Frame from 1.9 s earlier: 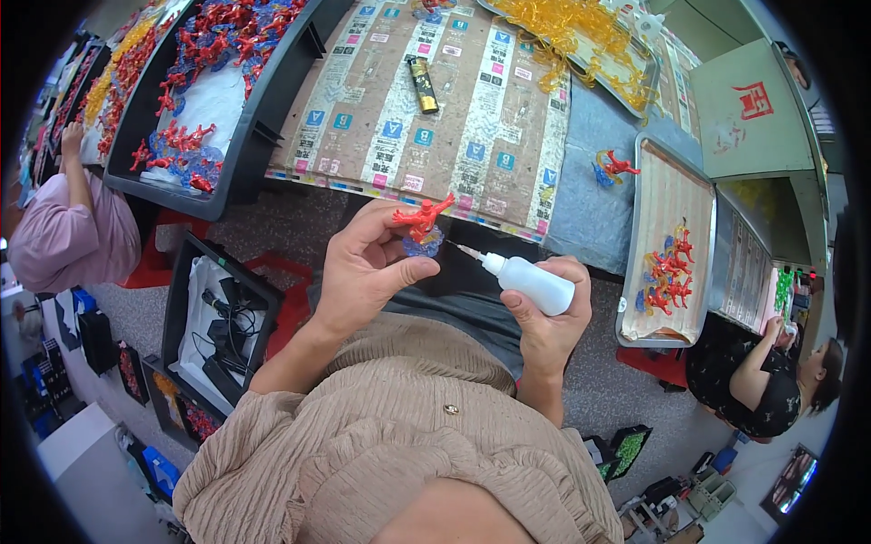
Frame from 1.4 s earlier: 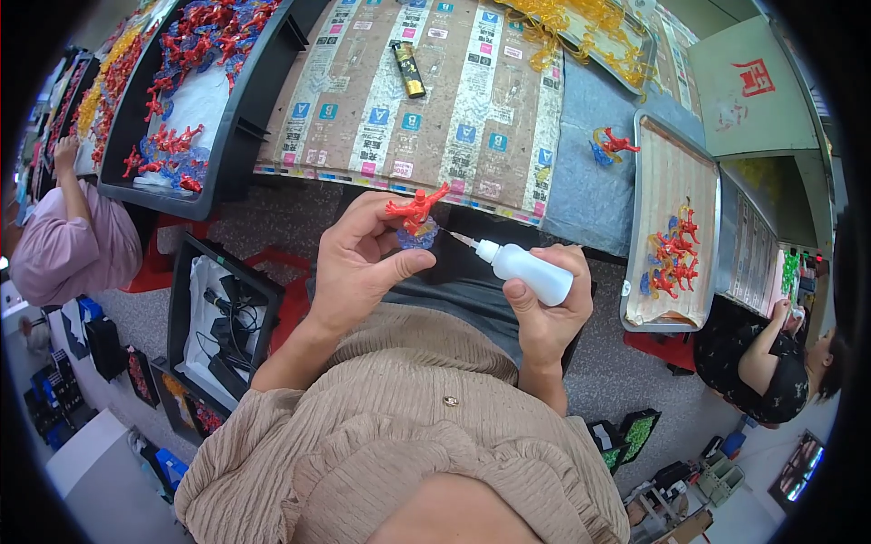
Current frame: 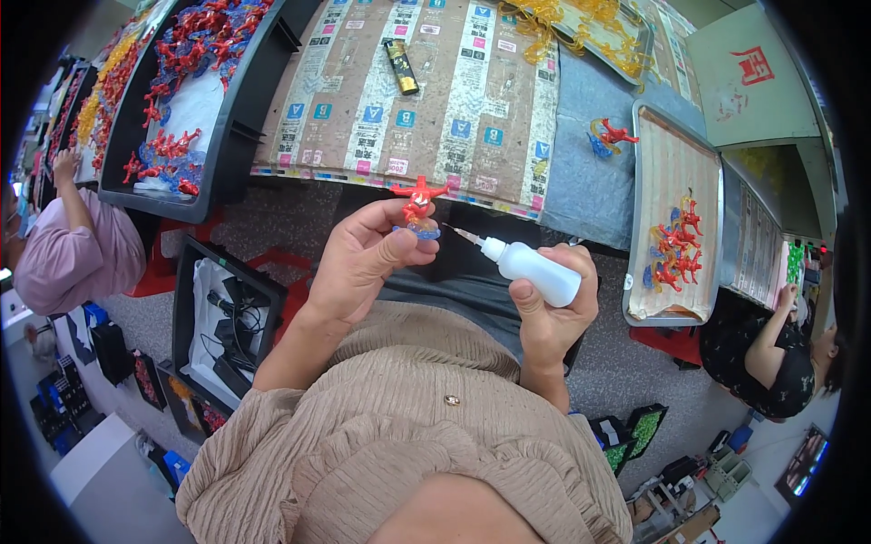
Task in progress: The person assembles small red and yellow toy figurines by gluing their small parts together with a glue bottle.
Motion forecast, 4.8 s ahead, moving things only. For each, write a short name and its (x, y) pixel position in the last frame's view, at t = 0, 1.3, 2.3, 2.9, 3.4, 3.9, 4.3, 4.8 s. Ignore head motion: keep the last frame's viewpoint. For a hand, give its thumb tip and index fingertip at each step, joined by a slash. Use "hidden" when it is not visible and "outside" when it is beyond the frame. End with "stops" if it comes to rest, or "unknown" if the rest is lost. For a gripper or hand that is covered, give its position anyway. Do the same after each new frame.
white glue bottle: (538, 273) (532, 277) (542, 255) (447, 114) stops
red figurine on blue base: (419, 209) (425, 222) (420, 218) (395, 204) (408, 209) (421, 209) stops
translucent yellow curved piece: hidden hidden hidden hidden (533, 29) (520, 113) (516, 131) (512, 141)
left hand: (409, 233)/(420, 204) (435, 252)/(417, 215) (419, 249)/(411, 208) (395, 234)/(392, 202) (403, 243)/(405, 208) (414, 243)/(415, 207) stops
right hand: (505, 287)/(543, 253) (494, 290)/(539, 257) (502, 258)/(550, 239) (464, 127)/(470, 98) (543, 45)/(550, 43) (527, 111)/(527, 95) (527, 136)/(519, 113) (516, 150)/(524, 117)

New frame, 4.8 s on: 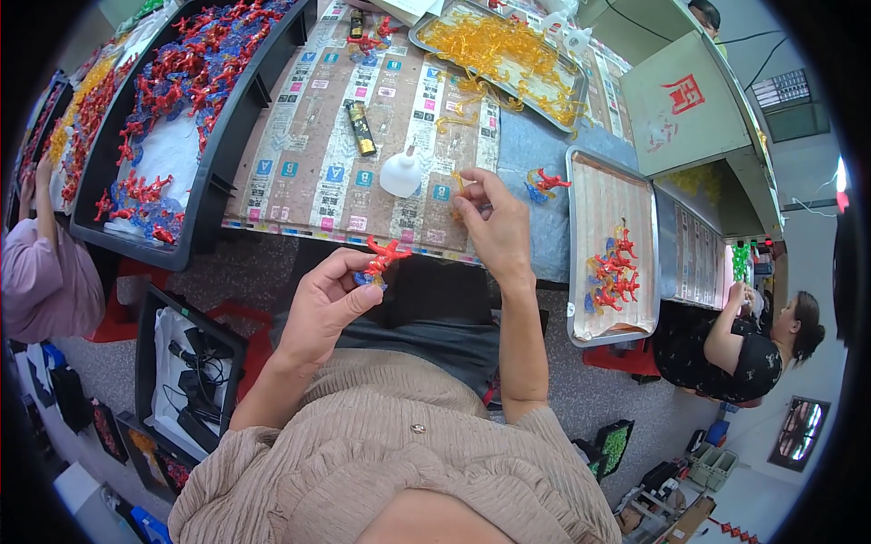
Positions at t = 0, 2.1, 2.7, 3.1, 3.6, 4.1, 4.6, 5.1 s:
red figurine on blue base: (380, 262) (413, 284) (418, 288) (416, 290) (417, 296) (409, 293) (408, 282) (406, 277)
translucent yellow curved piece: (457, 194) (400, 288) (406, 290) (404, 293) (406, 297) (403, 299) (415, 292) (411, 287)
left hand: (377, 291)/(376, 261) (417, 319)/(417, 285) (422, 320)/(424, 287) (420, 327)/(419, 288) (423, 333)/(423, 303) (412, 310)/(400, 298) (399, 305)/(393, 290) (400, 300)/(390, 294)
right hand: (461, 203)/(468, 173) (432, 307)/(431, 289) (431, 309)/(439, 295) (425, 309)/(437, 300) (426, 313)/(437, 304) (419, 310)/(427, 298) (411, 305)/(421, 301) (409, 297)/(418, 298)

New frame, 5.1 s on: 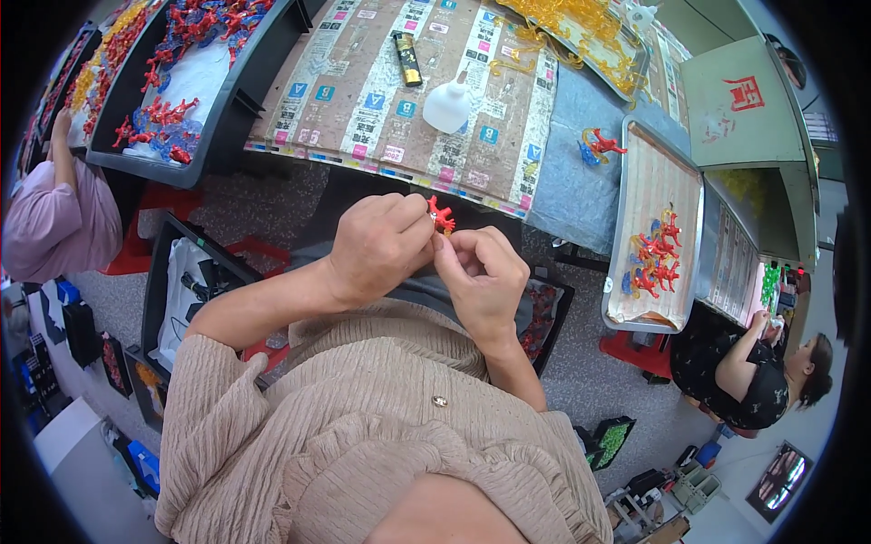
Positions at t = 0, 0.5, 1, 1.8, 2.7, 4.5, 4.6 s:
white glue bottle: (446, 106) (446, 106) (446, 106) (446, 106) (450, 107) (528, 260) (529, 260)
red figurine on blue base: (440, 219) (455, 222) (462, 225) (463, 224) (395, 194) (432, 219) (432, 219)
translucent yellow curved piece: (444, 231) (449, 238) (455, 245) hidden (375, 199) (409, 222) (409, 222)
left hand: (430, 244)/(420, 235) (441, 243)/(433, 235) (437, 245)/(437, 237) (438, 244)/(439, 233) (397, 216)/(399, 191) (422, 244)/(436, 225) (422, 243)/(436, 225)
right hand: (440, 241)/(450, 243) (462, 235)/(470, 246) (461, 246)/(445, 207) (463, 245)/(437, 218) (458, 127)/(490, 92) (503, 271)/(533, 242) (504, 271)/(534, 242)

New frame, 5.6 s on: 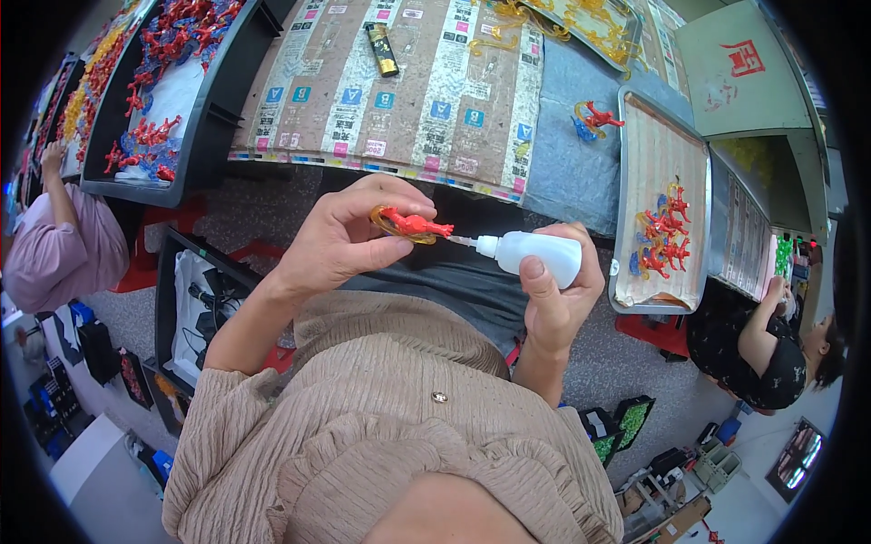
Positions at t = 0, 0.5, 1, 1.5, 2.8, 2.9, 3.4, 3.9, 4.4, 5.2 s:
white glue bottle: (538, 256) (540, 260) (547, 260) (540, 213) (493, 117) stops
red figurine on blue base: (411, 226) (422, 238) (422, 233) (422, 211) (446, 215) (446, 216) (445, 218) (432, 208) (438, 212) (488, 234)
translucent yellow curved piece: (385, 222) (396, 231) (395, 228) (400, 216) (440, 230) (439, 232) (436, 234) (420, 226) (419, 202) (483, 232)
left hand: (411, 251)/(429, 212) (417, 260)/(442, 225) (417, 258)/(438, 222) (423, 238)/(430, 215) (434, 239)/(432, 199) (435, 243)/(431, 199) (438, 243)/(430, 203) (433, 232)/(427, 195) (437, 245)/(444, 215) (479, 268)/(494, 232)
right hand: (525, 262)/(539, 237) (524, 265)/(539, 240) (533, 264)/(545, 242) (526, 215)/(541, 198) (420, 244)/(432, 186) (419, 247)/(429, 188) (419, 253)/(426, 190) (439, 241)/(438, 182) (457, 229)/(462, 215) (508, 228)/(509, 209)

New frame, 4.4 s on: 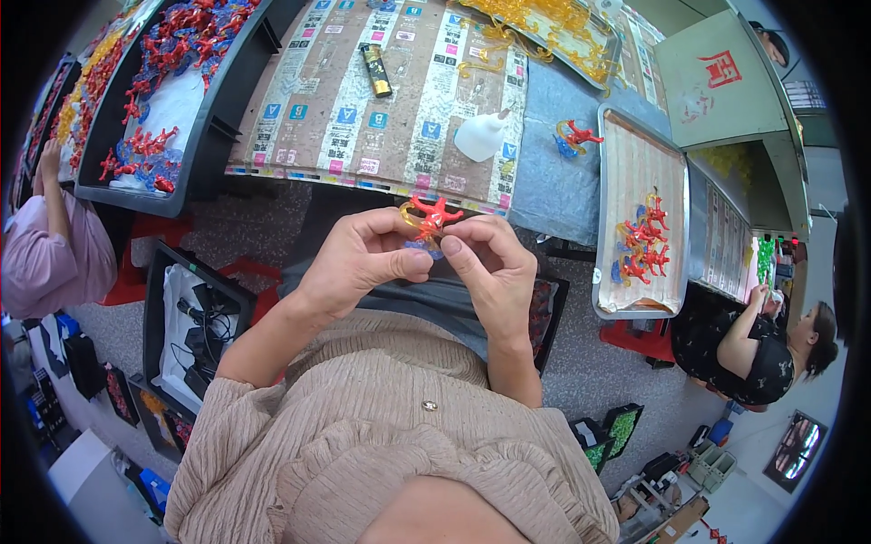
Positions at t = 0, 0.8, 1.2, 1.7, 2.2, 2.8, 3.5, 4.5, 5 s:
white glue bottle: (480, 137) (480, 137) (480, 137) (480, 137) (480, 137) (480, 137) (480, 137) (495, 150) (545, 256)
red figurine on blue base: (430, 226) (478, 246) (604, 213) (631, 210) stops
translucent yellow curved piece: (411, 216) (471, 244) hidden hidden hidden hidden hidden hidden hidden
red figurine on blue base: hidden hidden hidden hidden (159, 145) (155, 130) (401, 212) (389, 202) (397, 192)
left hand: (429, 257)/(435, 229) (468, 279)/(482, 245) (468, 270)/(488, 225) (349, 260)/(367, 222) (144, 135)/(146, 115) (168, 140)/(166, 125) (406, 246)/(413, 187) (394, 234)/(393, 190) (392, 218)/(403, 192)
right hand: (447, 242)/(452, 229) (495, 240)/(496, 223) (606, 219)/(613, 209) (641, 203)/(642, 191) (579, 251)/(582, 235) (510, 264)/(512, 248) (412, 249)/(422, 193) (468, 157)/(493, 128) (516, 263)/(554, 232)

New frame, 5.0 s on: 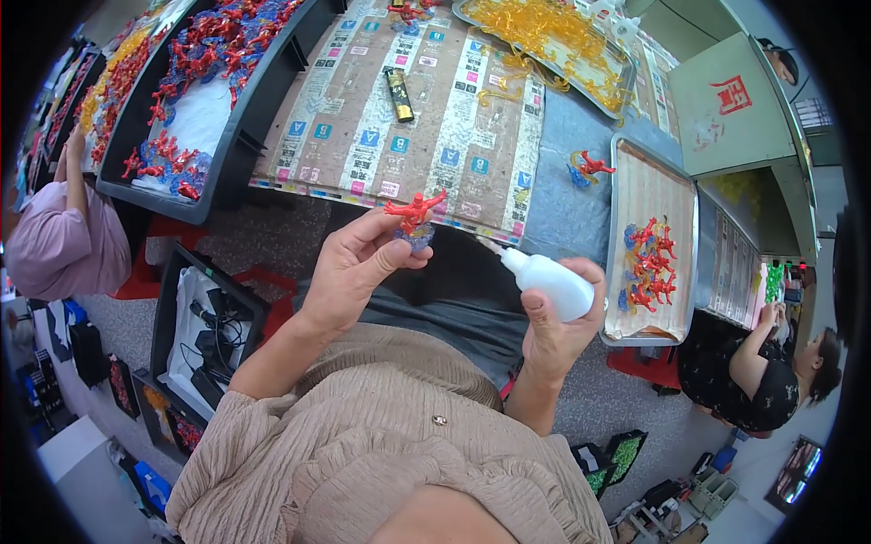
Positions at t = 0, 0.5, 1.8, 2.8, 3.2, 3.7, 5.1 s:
white glue bottle: (553, 286) (527, 295) (530, 297) (524, 298) (513, 293) (514, 218) (455, 150)
red figurine on blue base: (415, 219) (424, 228) (432, 234) (423, 239) (420, 241) (412, 234) (413, 217)
left hand: (409, 243)/(420, 218) (415, 246)/(428, 222) (416, 250)/(432, 240) (429, 271)/(413, 242) (427, 272)/(410, 242) (413, 257)/(409, 231) (391, 230)/(413, 219)
right hand: (525, 290)/(563, 261) (495, 300)/(530, 272) (500, 301)/(535, 275) (490, 301)/(531, 275) (480, 294)/(519, 272) (495, 217)/(528, 206) (532, 150)/(521, 146)

